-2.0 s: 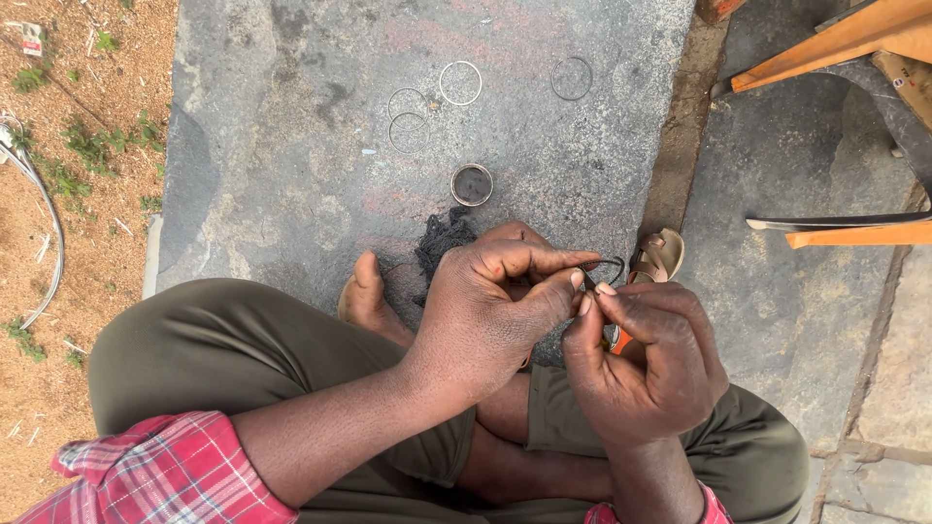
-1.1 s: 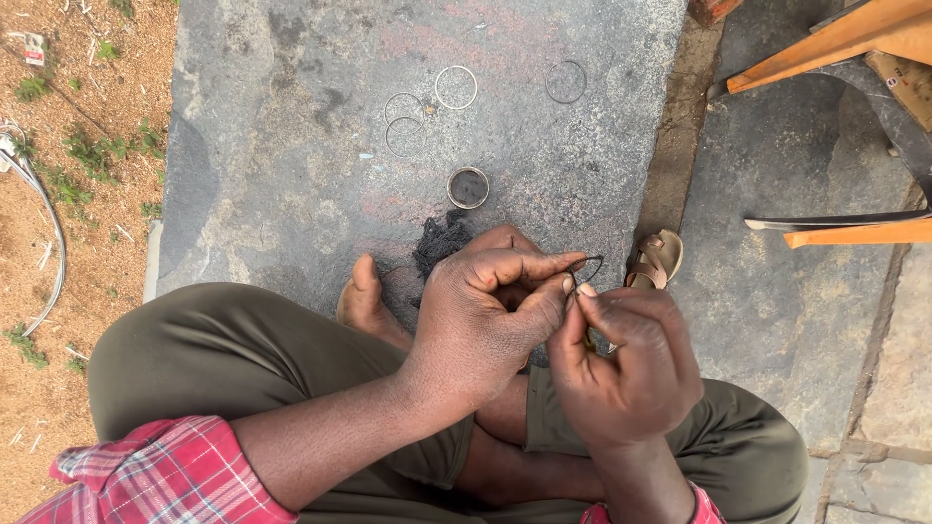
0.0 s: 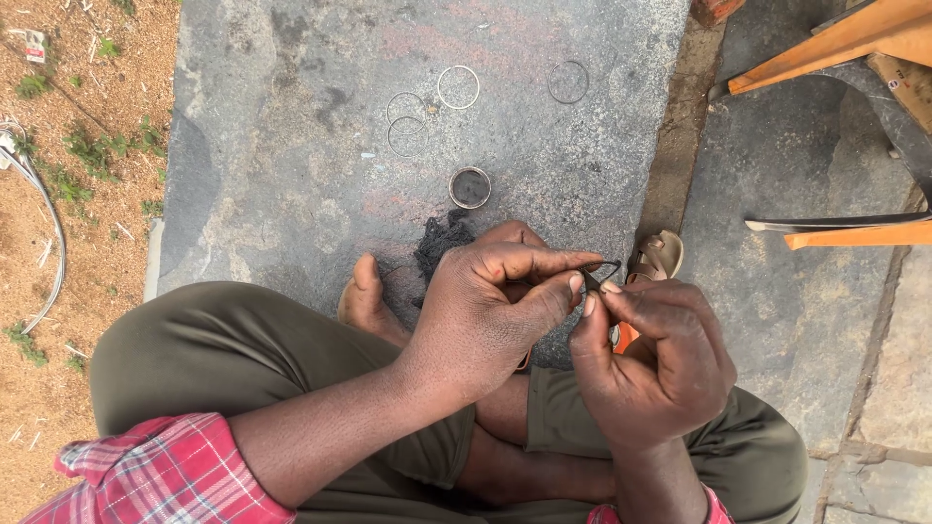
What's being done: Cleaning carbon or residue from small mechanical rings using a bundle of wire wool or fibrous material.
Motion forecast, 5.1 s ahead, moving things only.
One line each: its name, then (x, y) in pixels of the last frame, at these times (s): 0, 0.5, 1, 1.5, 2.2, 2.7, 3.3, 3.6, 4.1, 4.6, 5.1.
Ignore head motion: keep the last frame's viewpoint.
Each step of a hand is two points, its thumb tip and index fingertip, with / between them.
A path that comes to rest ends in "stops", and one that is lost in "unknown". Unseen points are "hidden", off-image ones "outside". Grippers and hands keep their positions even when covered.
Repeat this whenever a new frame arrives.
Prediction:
yellow utility knife: (591, 284) (594, 280) (600, 280) (596, 279) (595, 281) (589, 282) (588, 349) (604, 373) (594, 285) stops
right hand: (592, 288)/(617, 300) (596, 283)/(620, 291) (600, 283)/(625, 298) (598, 285)/(620, 296) (598, 286)/(619, 294) (587, 286)/(609, 298) (601, 293)/(617, 291) (611, 297)/(623, 282) (599, 289)/(621, 292) (596, 285)/(617, 293) (592, 287)/(614, 299)

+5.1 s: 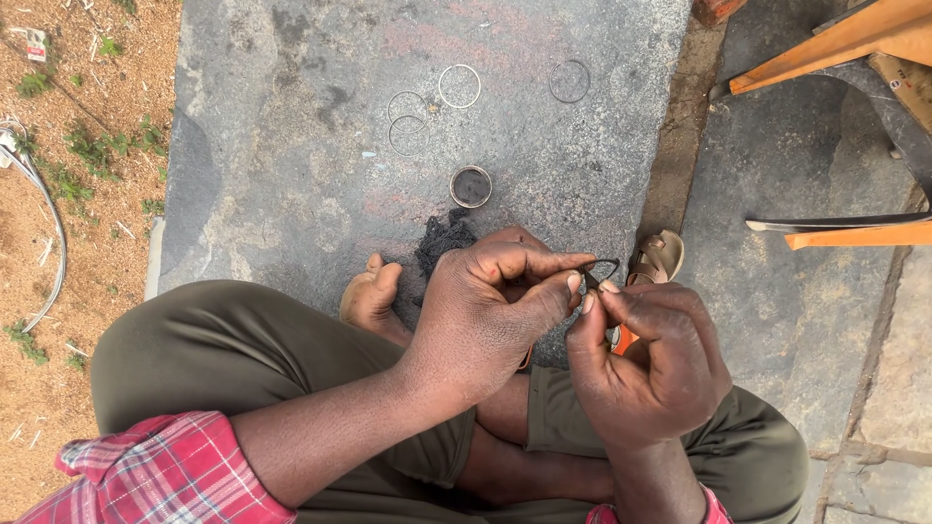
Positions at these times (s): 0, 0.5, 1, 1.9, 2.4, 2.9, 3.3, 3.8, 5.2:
thin black ring: (599, 272) (601, 276) (597, 278) (601, 282) (602, 283) (596, 280) (596, 288) (583, 267) (578, 232)
yellow utility knife: (590, 282) (590, 279) (588, 279) (594, 287) (592, 287) (580, 292) (581, 305) (640, 370) (601, 308)
left hand: (573, 288)/(588, 265) (572, 285)/(590, 274) (574, 290)/(589, 272) (571, 285)/(589, 273) (577, 292)/(590, 278) (570, 289)/(581, 270) (572, 295)/(586, 276) (562, 265)/(577, 253) (573, 219)/(569, 209)
right hand: (591, 287)/(614, 300) (594, 287)/(617, 297) (589, 289)/(613, 294) (596, 292)/(617, 298) (589, 292)/(611, 310) (573, 290)/(595, 306) (578, 297)/(601, 314) (673, 287)/(690, 294) (591, 231)/(598, 225)

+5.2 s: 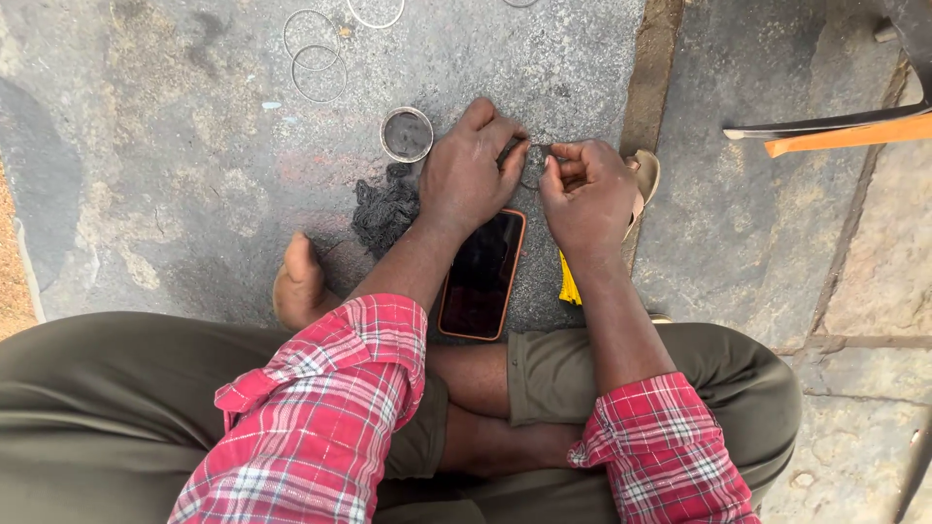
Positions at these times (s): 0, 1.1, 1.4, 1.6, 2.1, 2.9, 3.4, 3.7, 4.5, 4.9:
thin black ring: (533, 164) (535, 158) (535, 158) (534, 162) (532, 163) (532, 168) (514, 175) stops
yellow utility knife: (565, 255) (568, 283) (566, 284) (568, 288) (567, 284) (568, 263) (569, 264) (561, 270) (563, 280) (569, 250)
left hand: (525, 148)/(519, 135) (523, 142)/(521, 127) (525, 145)/(522, 130) (525, 150)/(523, 132) (497, 184)/(529, 154) (500, 193)/(514, 157) (491, 186)/(505, 155) (492, 193)/(506, 161) (491, 194)/(501, 164) (516, 206)/(499, 164)
right hand: (548, 161)/(556, 153) (544, 157)/(551, 165) (542, 157)/(547, 157) (543, 158)/(549, 161) (544, 158)/(550, 155) (548, 157)/(555, 145) (539, 158)/(544, 145) (532, 166)/(538, 156) (528, 169)/(532, 165) (550, 152)/(554, 143)

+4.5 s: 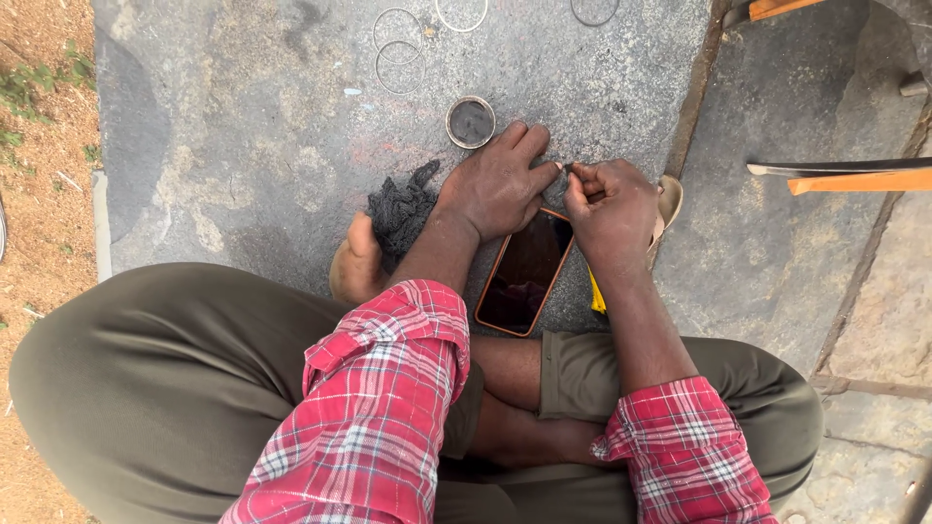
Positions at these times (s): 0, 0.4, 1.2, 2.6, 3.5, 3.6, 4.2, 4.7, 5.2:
yellow utility knife: (596, 284) (603, 256) (595, 289) (592, 295) (594, 302) (592, 297) stops
left hand: (535, 198)/(548, 171) (559, 210)/(547, 171) (553, 204)/(545, 172) (557, 205)/(546, 175) (554, 204)/(546, 174) stops
right hand: (572, 178)/(576, 175) (595, 164)/(599, 157) (569, 183)/(576, 167) (567, 180)/(573, 176) stops

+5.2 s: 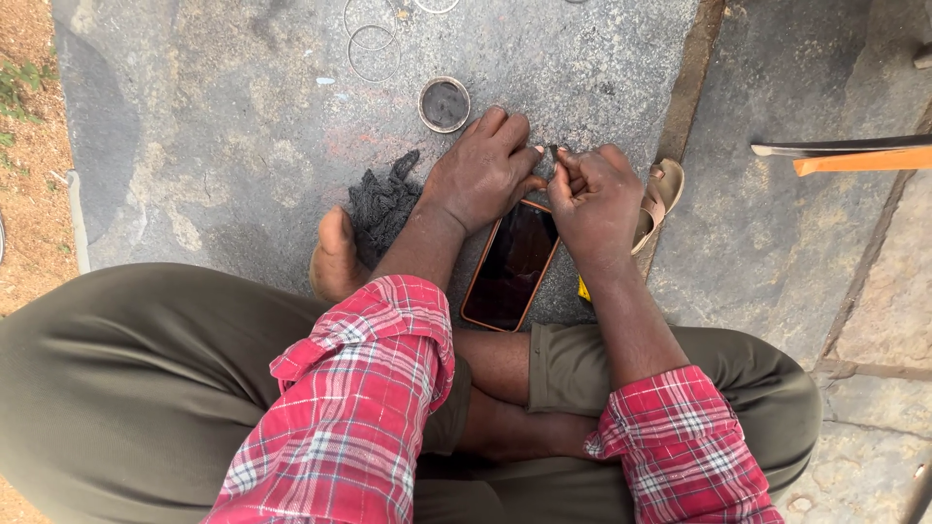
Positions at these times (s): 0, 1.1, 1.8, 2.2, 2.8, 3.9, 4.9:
left hand: (539, 189)/(537, 153) (533, 189)/(538, 154) (534, 189)/(537, 154) (536, 190)/(539, 154) (536, 191)/(537, 156) (528, 178)/(536, 153) (518, 177)/(534, 159)

